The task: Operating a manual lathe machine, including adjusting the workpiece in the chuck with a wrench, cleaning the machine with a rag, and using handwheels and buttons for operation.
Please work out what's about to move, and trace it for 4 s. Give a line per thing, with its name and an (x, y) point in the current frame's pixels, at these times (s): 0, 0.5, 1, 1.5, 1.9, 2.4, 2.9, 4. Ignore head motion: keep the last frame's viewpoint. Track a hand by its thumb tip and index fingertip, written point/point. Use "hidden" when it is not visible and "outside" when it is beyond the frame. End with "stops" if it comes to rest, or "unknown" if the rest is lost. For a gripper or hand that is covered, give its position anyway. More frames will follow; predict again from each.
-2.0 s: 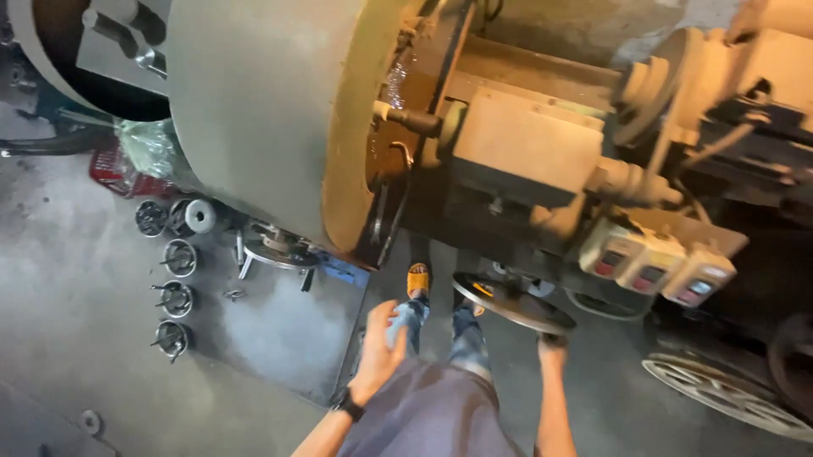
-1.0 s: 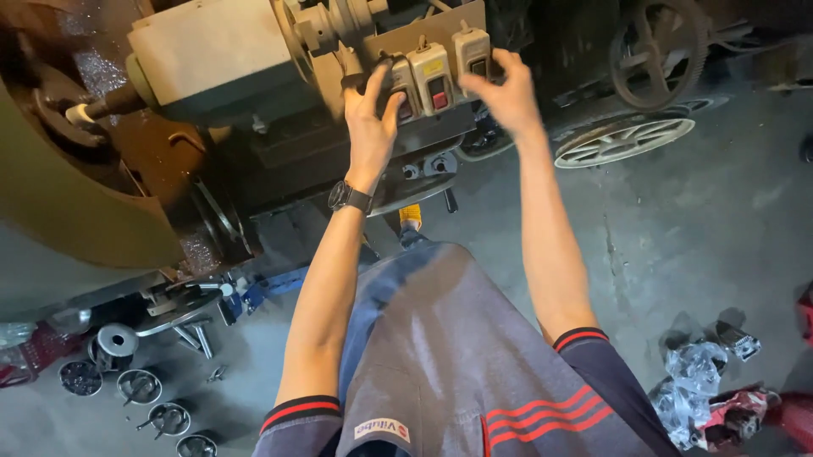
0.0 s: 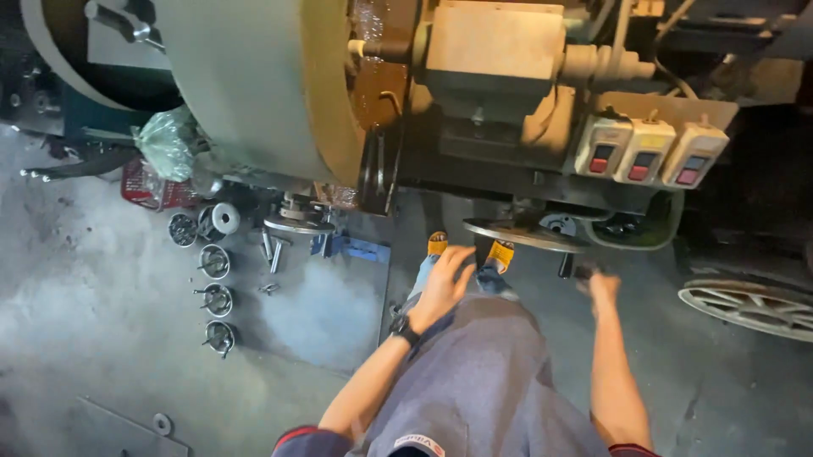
large handwheel with crank handle: (526, 236) (525, 236) (532, 237) (535, 239) (530, 238) (529, 238) (531, 243) (501, 235)
left hand: (473, 266)/(475, 248) (403, 254)/(406, 240) (310, 232)/(263, 218) (315, 235)/(274, 226) (313, 233)/(272, 223) (313, 233)/(272, 222) (312, 240)/(273, 228) (409, 285)/(401, 265)
right hand: (592, 264)/(592, 270) (563, 263)/(566, 270) (509, 271)/(514, 280) (460, 261)/(468, 261) (563, 281)/(564, 284) (554, 281)/(563, 286) (456, 258)/(459, 263) (544, 250)/(554, 259)

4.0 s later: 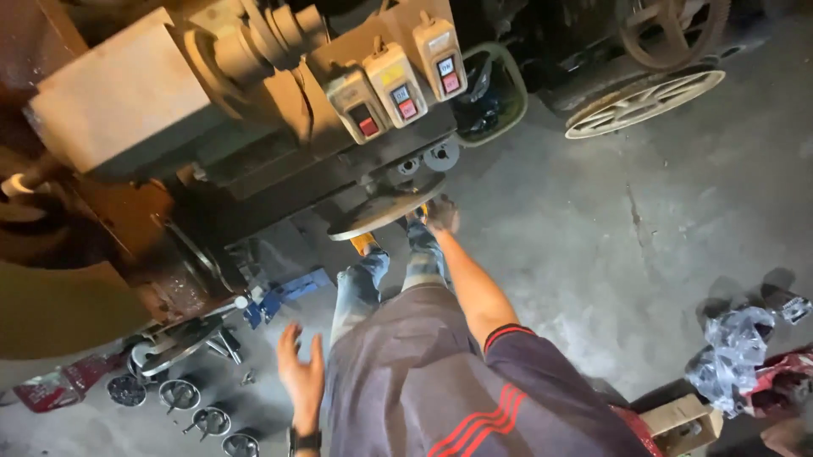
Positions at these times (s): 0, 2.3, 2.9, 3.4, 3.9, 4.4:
curved grey-green chuck guard: (57, 317) outside hidden hidden hidden hidden
short shiny metal cylinder: outside outside outside outside outside (167, 298)
left hand: (314, 338)/(294, 325) outside unknown
right hand: (426, 199)/(441, 197) (380, 229)/(397, 216) (450, 213)/(459, 220) (361, 230)/(370, 222) (461, 213)/(479, 209) (191, 305)/(172, 275)

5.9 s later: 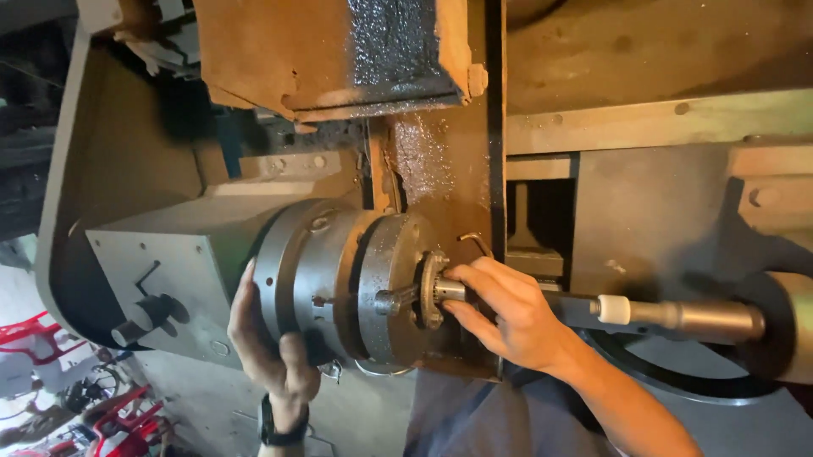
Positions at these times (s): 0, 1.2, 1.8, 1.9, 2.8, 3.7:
short shiny metal cylinder: (448, 291) (430, 288) (426, 312) (429, 320) (417, 379) hidden
round steel lathe chuck: (340, 286) (328, 277) (330, 298) (331, 307) (321, 346) (265, 422)
long bent metal wrench: (488, 336) (488, 336) (488, 336) (488, 336) (488, 336) (420, 421)
left hand: (287, 342)/(244, 293) (289, 333)/(246, 291) (282, 343)/(233, 301) (279, 350)/(231, 312) (289, 346)/(231, 333) (389, 430)/(400, 441)
right hand: (449, 305)/(454, 277) (430, 199)/(377, 213) (422, 212)/(379, 226) (438, 210)/(397, 216) (467, 404)/(493, 384) outside

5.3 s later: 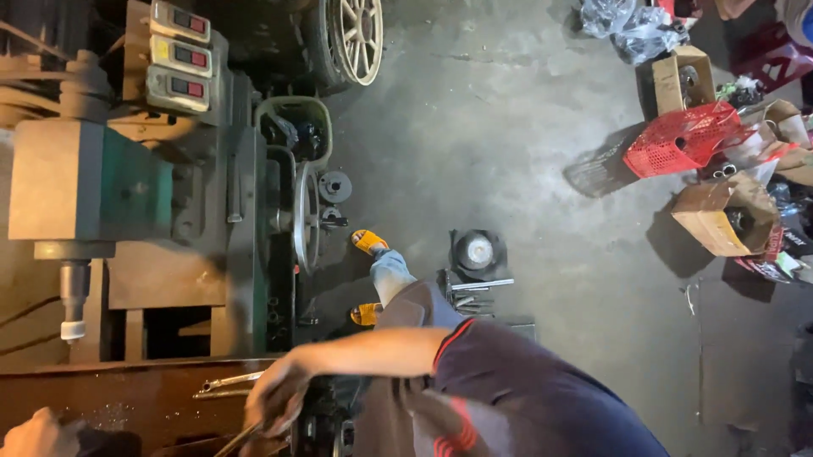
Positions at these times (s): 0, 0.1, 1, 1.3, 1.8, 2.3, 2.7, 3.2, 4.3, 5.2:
long bent metal wrench: (248, 434) (254, 423) (185, 379) stops
pointed metal scraper: hidden hidden hidden hidden hidden hidden hidden (134, 133) (235, 356) (173, 413)
right hand: (251, 423)/(274, 423) (272, 411)/(279, 424) outside outside outside (185, 117)/(162, 80) (175, 114)/(140, 66) (141, 151)/(125, 145) (230, 355)/(231, 353) (183, 403)/(188, 394)

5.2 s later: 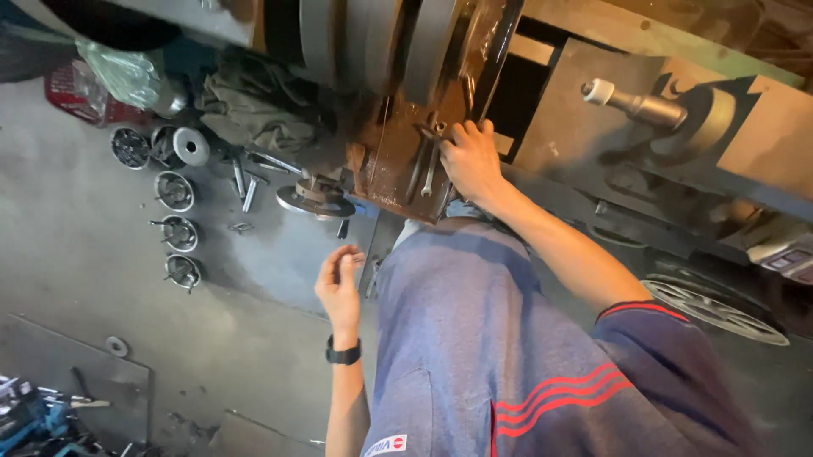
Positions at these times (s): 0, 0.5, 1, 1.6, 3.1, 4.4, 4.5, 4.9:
pointed metal scraper: (438, 137) (518, 119) (495, 58) hidden (488, 76) stops
left hand: (345, 258)/(348, 251) (140, 124)/(136, 114) outside outside outside outside outside outside
right hand: (445, 151)/(451, 158) (520, 121)/(515, 119) (507, 71)/(498, 57) (477, 83)/(469, 49) (481, 81)/(450, 44) stops

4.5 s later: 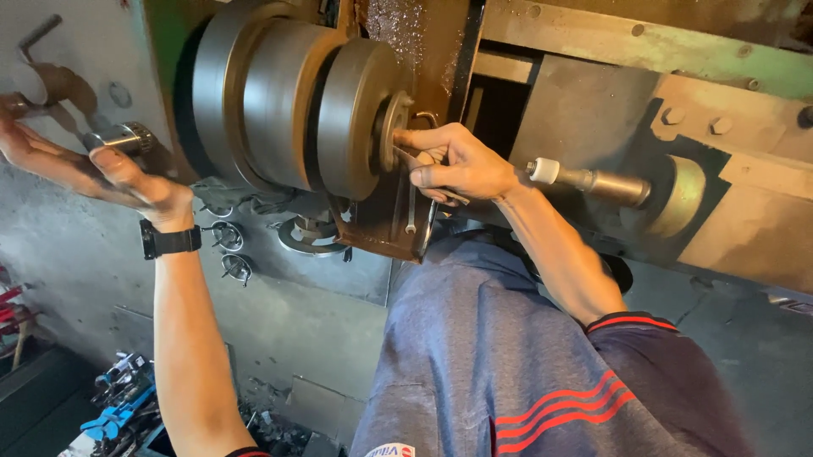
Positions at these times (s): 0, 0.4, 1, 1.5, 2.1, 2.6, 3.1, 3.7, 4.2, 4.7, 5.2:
left hand: (105, 165)/(10, 120) (97, 159)/(1, 129) (99, 160)/outside (103, 159)/outside (102, 160)/outside (104, 160)/outside (107, 156)/outside (110, 157)/outside (111, 155)/outside (117, 158)/(3, 117) (115, 153)/outside

